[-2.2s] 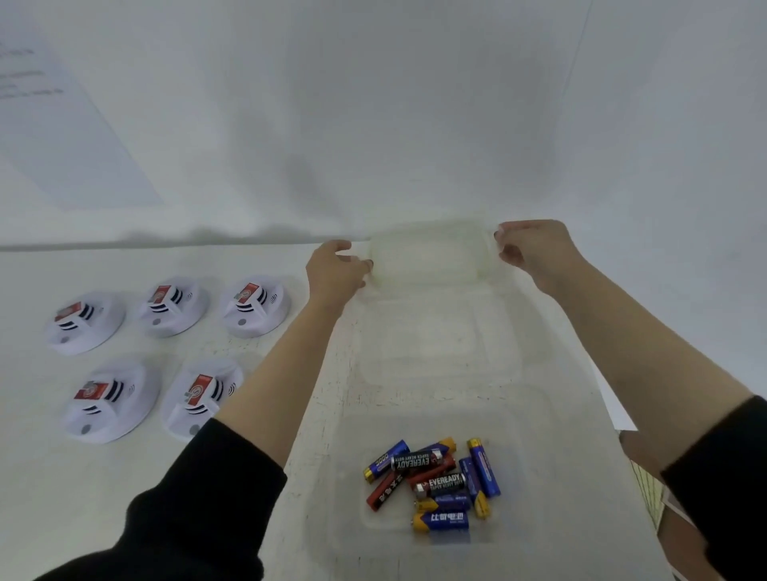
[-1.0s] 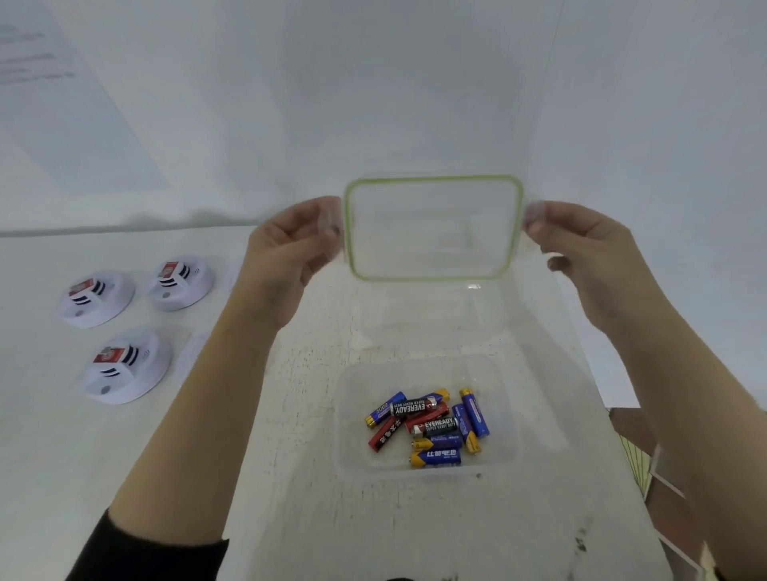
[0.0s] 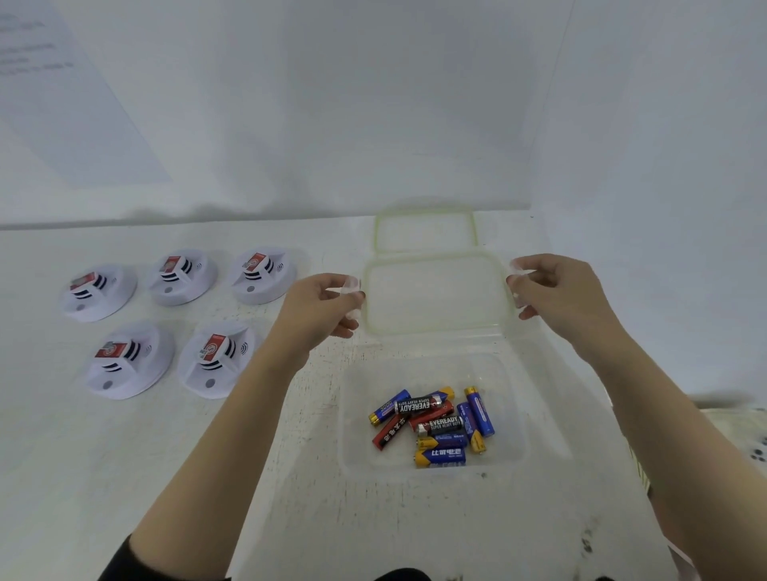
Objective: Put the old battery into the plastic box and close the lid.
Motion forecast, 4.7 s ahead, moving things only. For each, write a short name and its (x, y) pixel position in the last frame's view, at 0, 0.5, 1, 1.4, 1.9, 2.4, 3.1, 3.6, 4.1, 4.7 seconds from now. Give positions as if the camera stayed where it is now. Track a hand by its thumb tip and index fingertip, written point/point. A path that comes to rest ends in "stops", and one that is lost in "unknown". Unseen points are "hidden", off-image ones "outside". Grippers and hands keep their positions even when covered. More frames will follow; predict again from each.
clear lid with green seal: (436, 294) (436, 292) (435, 292) (436, 292) (435, 289) (435, 292) (425, 285) (421, 282) (427, 283) (428, 281)
empty clear plastic box: (435, 307) (435, 307) (435, 307) (437, 305) (435, 302) (435, 305) (425, 298) (421, 295) (427, 296) (428, 294)
left hand: (358, 293)/(354, 281) (356, 290)/(361, 281) (363, 292)/(378, 269) (415, 346)/(391, 272) (410, 335)/(391, 280) (379, 315)/(396, 267) (428, 349)/(400, 259) (418, 343)/(398, 261) (420, 329)/(407, 266) (412, 322)/(407, 258)
right hand: (513, 275)/(511, 260) (514, 278)/(506, 270) (493, 281)/(499, 242) (473, 344)/(470, 260) (467, 333)/(470, 262) (495, 296)/(466, 282) (446, 345)/(434, 277) (450, 326)/(439, 291) (451, 321)/(446, 260) (456, 316)/(451, 274)

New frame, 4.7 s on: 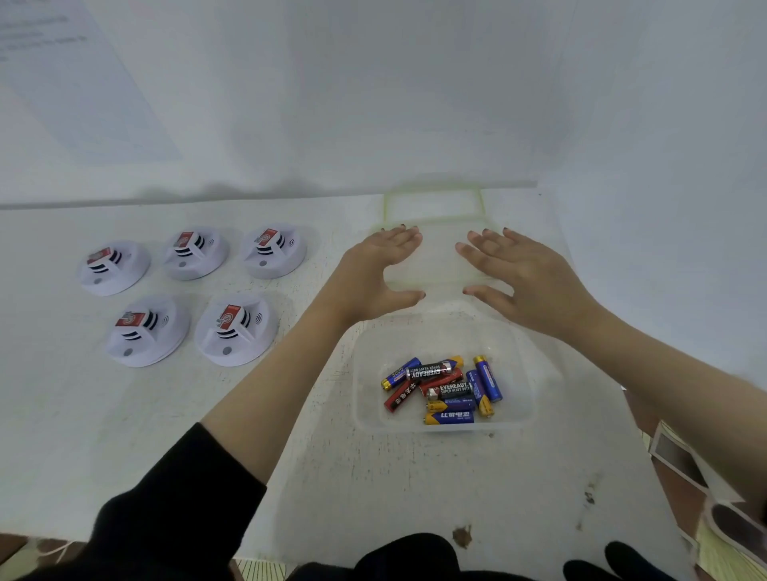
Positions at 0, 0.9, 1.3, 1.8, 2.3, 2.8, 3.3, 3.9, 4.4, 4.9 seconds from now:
clear lid with green seal: (434, 207) (434, 207) (434, 207) (434, 207) (434, 207) (434, 207) (433, 201) (440, 153) (442, 195) (432, 359)
left hand: (422, 292)/(417, 230) (443, 312)/(408, 226) (443, 312)/(411, 226) (436, 283)/(411, 236) (375, 257)/(364, 245) (380, 244)/(377, 243) (374, 209)/(375, 206) (365, 170)/(373, 160) (352, 191)/(358, 188) (336, 353)/(338, 343)
right hand: (465, 285)/(461, 245) (457, 300)/(444, 250) (457, 299)/(439, 253) (466, 296)/(441, 255) (488, 265)/(493, 259) (502, 235)/(495, 244) (490, 188)/(494, 193) (500, 150)/(498, 146) (528, 187)/(527, 173) (516, 340)/(523, 314)

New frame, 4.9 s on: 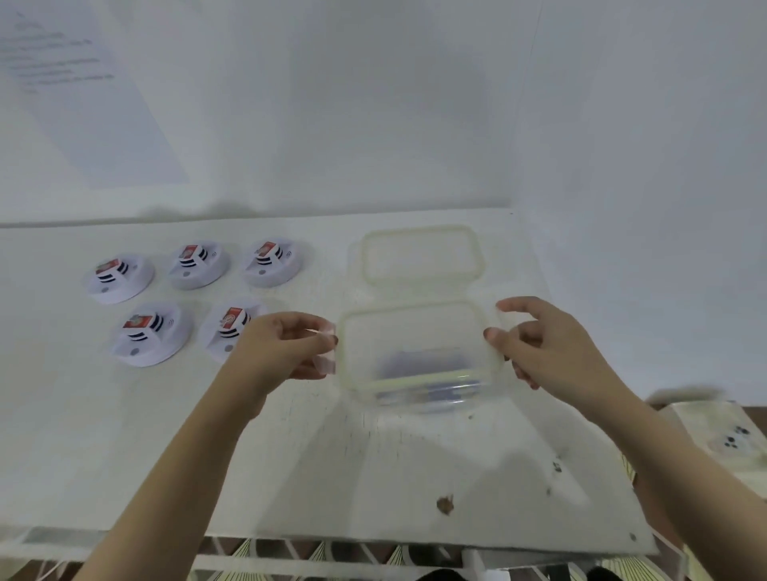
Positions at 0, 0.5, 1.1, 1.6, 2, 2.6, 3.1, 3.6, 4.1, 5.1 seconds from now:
clear lid with green seal: (416, 345) (425, 361) (425, 361) (426, 356) (430, 358) (424, 368) (428, 363) (431, 360) (430, 362) (442, 359)
clear plastic box of batteries: (419, 368) (419, 368) (419, 368) (419, 368) (431, 369) (425, 378) (429, 371) (431, 368) (431, 370) (442, 368)
left hand: (332, 341)/(333, 333) (349, 362)/(347, 345) (348, 356)/(344, 336) (378, 354)/(377, 310) (411, 401)/(390, 329) (381, 393)/(397, 328) (445, 448)/(436, 341) (441, 426)/(429, 342) (356, 375)/(428, 336) (421, 395)/(428, 330)
right hand: (487, 325)/(493, 305) (498, 347)/(503, 320) (499, 350)/(504, 318) (480, 348)/(473, 313) (457, 404)/(468, 322) (500, 377)/(459, 321) (451, 426)/(457, 373) (452, 416)/(454, 370) (489, 395)/(447, 343) (492, 378)/(458, 350)

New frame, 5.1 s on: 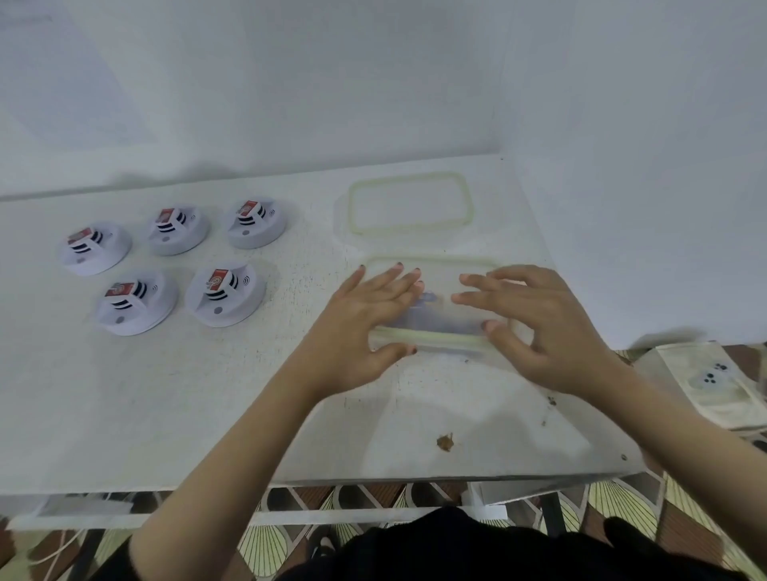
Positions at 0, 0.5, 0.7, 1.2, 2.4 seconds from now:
clear lid with green seal: (436, 301) (412, 307) (414, 306) (411, 308) (426, 295)
clear plastic box of batteries: (436, 314) (412, 320) (414, 319) (412, 321) (425, 308)
left hand: (416, 340)/(420, 275) (448, 397)/(434, 287) (431, 379)/(425, 288) (423, 354)/(416, 294) (387, 336)/(349, 297)
right hand: (487, 317)/(452, 292) (435, 371)/(437, 318) (443, 370)/(436, 321) (455, 365)/(437, 330) (503, 258)/(489, 248)

